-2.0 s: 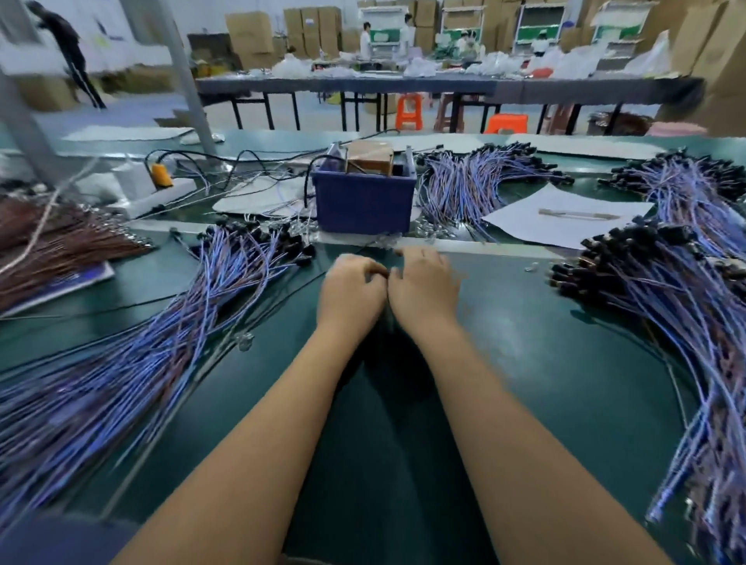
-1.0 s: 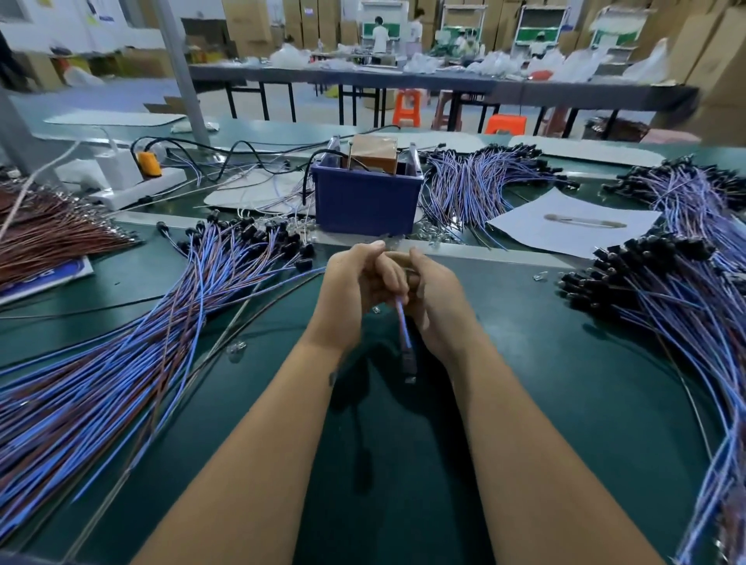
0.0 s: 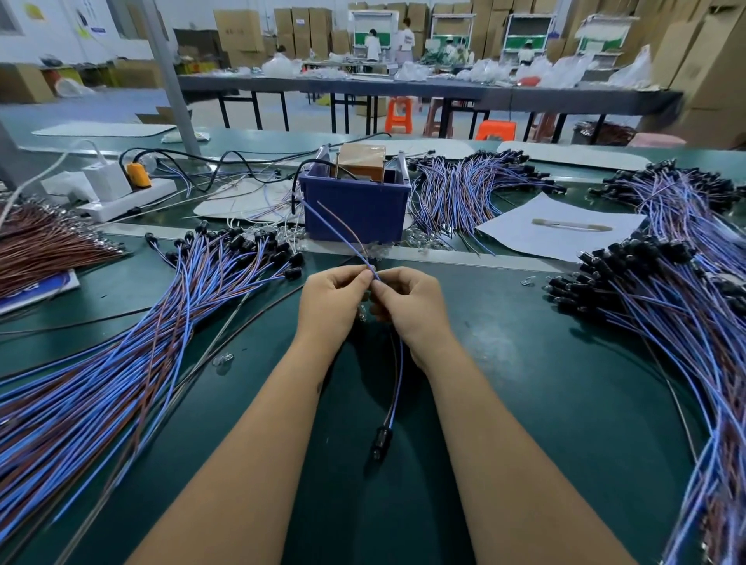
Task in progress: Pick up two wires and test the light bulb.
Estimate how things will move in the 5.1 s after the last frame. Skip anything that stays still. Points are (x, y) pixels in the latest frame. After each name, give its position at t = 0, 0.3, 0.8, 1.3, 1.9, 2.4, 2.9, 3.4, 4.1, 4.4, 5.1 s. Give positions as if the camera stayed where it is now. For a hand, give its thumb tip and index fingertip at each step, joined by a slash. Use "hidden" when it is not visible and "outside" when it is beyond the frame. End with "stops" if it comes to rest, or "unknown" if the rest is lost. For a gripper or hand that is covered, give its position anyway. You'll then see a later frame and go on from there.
bulb socket with blue and brown wires: (396, 338) (415, 343) (405, 328) (398, 332) (398, 329) (398, 329) (399, 328) (391, 343) (377, 310) (399, 265) (647, 313)
left hand: (369, 273)/(379, 270) (342, 263)/(351, 264) (322, 262)/(329, 262) (304, 256)/(312, 255) (301, 257)/(308, 255) (303, 257)/(310, 256) (303, 258)/(311, 255) (365, 268)/(378, 273) (329, 259)/(328, 263) (353, 270)/(341, 267) (654, 358)/(673, 366)
right hand: (370, 284)/(366, 282) (412, 263)/(406, 268) (418, 273)/(409, 274) (411, 269)/(400, 270) (408, 266)/(398, 266) (412, 265)/(402, 263) (415, 264)/(407, 262) (377, 271)/(368, 258) (348, 279)/(345, 260) (419, 249)/(397, 250) (648, 228)/(618, 265)

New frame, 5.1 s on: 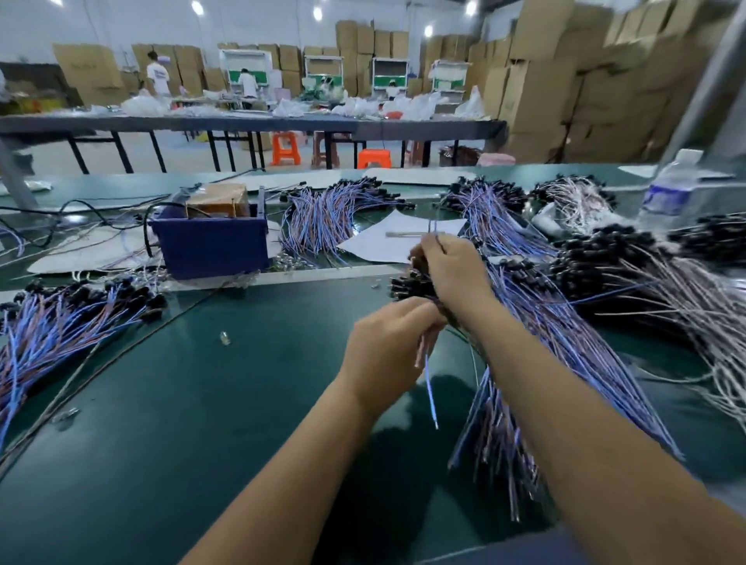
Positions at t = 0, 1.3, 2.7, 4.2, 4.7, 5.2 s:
bulb socket with blue and brown wires: hidden (143, 312) (250, 344) (259, 343) stops
left hand: (431, 321)/(439, 324) (132, 315)/(138, 310) (232, 288)/(245, 291) (187, 298)/(195, 291) (180, 295)/(189, 291) (170, 293)/(176, 285)
right hand: (425, 231)/(414, 260) (248, 313)/(242, 316) (230, 305)/(218, 314) (261, 296)/(253, 289) (259, 297)/(249, 290) (256, 300)/(245, 294)

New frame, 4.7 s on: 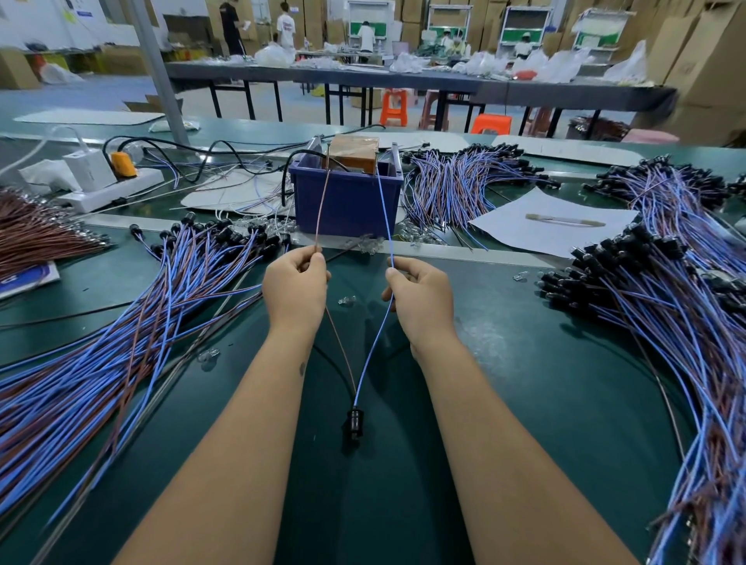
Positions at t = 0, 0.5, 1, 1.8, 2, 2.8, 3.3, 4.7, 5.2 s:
left hand: (314, 253)/(323, 250) (304, 248)/(310, 241) (298, 244)/(302, 235) (304, 243)/(308, 233) (291, 242)/(297, 232) (313, 247)/(317, 238) (314, 247)/(320, 238) (317, 248)/(328, 242) (320, 250)/(329, 243)
right hand: (392, 270)/(383, 259) (388, 272)/(379, 264) (390, 274)/(378, 266) (388, 275)/(376, 268) (388, 275)/(377, 267) (398, 267)/(389, 257) (392, 265)/(383, 251) (376, 272)/(369, 258) (372, 273)/(366, 258)

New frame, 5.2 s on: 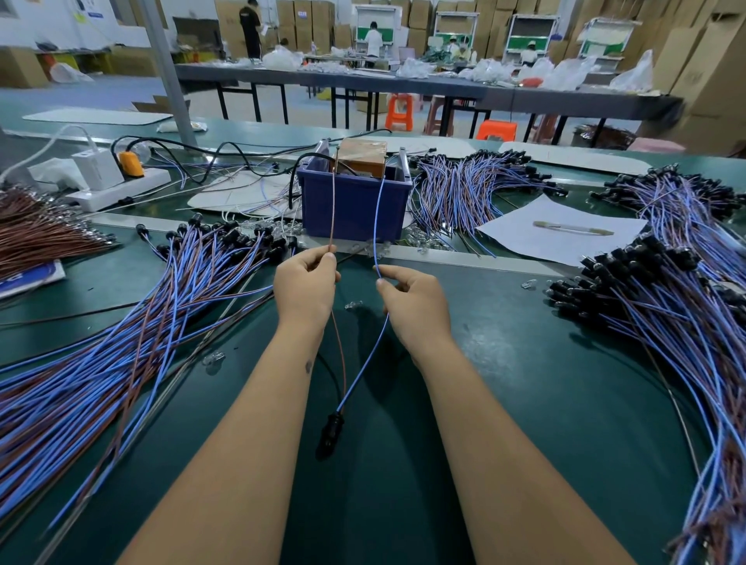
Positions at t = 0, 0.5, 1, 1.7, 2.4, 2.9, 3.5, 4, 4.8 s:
bulb socket with blue and brown wires: (384, 330) (383, 333) (400, 337) (410, 323) (394, 323) (388, 324) stops
left hand: (328, 254)/(336, 247) (333, 259)/(345, 266) (322, 265)/(332, 259) (328, 229)/(337, 226) (334, 228)/(342, 222) (329, 234)/(339, 226) (327, 238)/(338, 241) (317, 238)/(329, 245) (307, 232)/(316, 236)
right hand: (379, 278)/(373, 263) (379, 278)/(372, 265) (409, 283)/(399, 278) (415, 227)/(401, 228) (397, 241)/(391, 226) (386, 245)/(378, 226) stops

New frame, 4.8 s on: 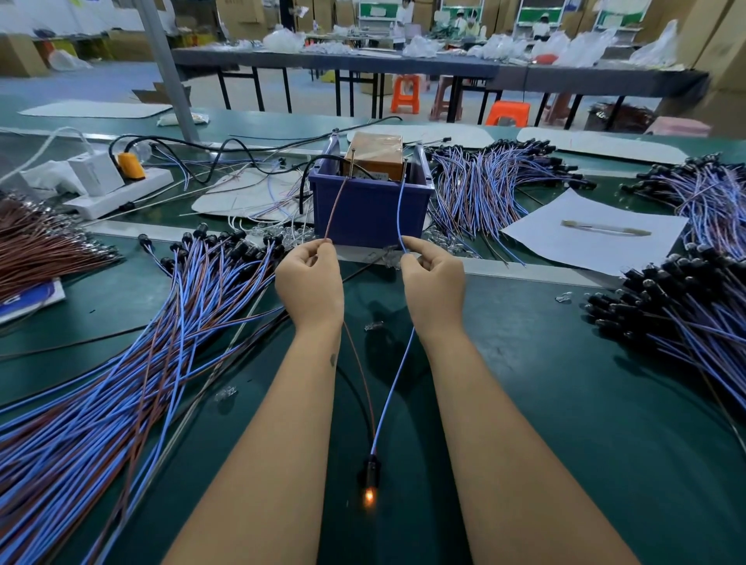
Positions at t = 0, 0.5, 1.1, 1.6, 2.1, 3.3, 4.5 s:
left hand: (322, 245)/(331, 248) (326, 247)/(339, 250) (327, 248)/(340, 252) (329, 250)/(341, 260) (331, 248)/(343, 251) (327, 248)/(338, 255) (334, 249)/(347, 247)

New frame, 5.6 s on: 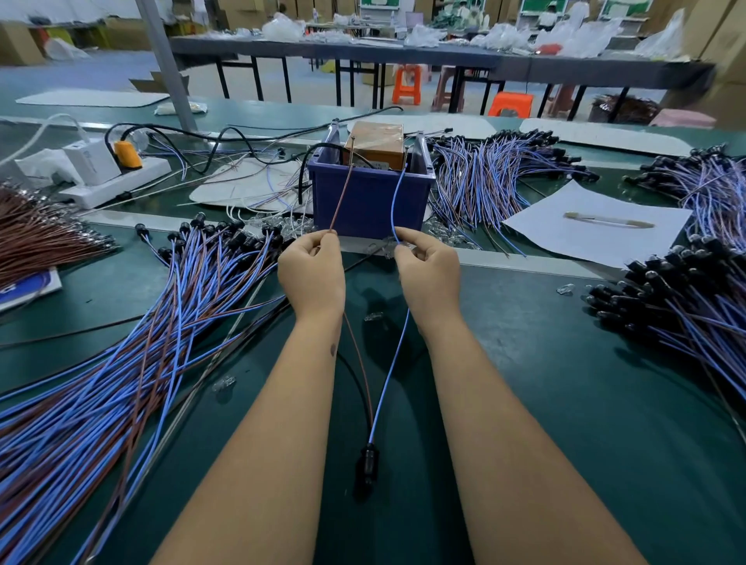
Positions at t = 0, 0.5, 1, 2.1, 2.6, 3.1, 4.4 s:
bulb socket with blue and brown wires: (406, 323) (405, 323) (407, 334) (455, 295) outside hidden hidden
left hand: (326, 240)/(339, 236) (325, 239)/(340, 234) (374, 244)/(390, 247) (369, 276)/(365, 283) outside (508, 366)/(535, 360) (488, 350)/(481, 400)
right hand: (400, 248)/(393, 228) (399, 247)/(391, 229) (397, 249)/(388, 230) (472, 279)/(447, 277) outside (611, 302)/(615, 270) (442, 264)/(417, 273)

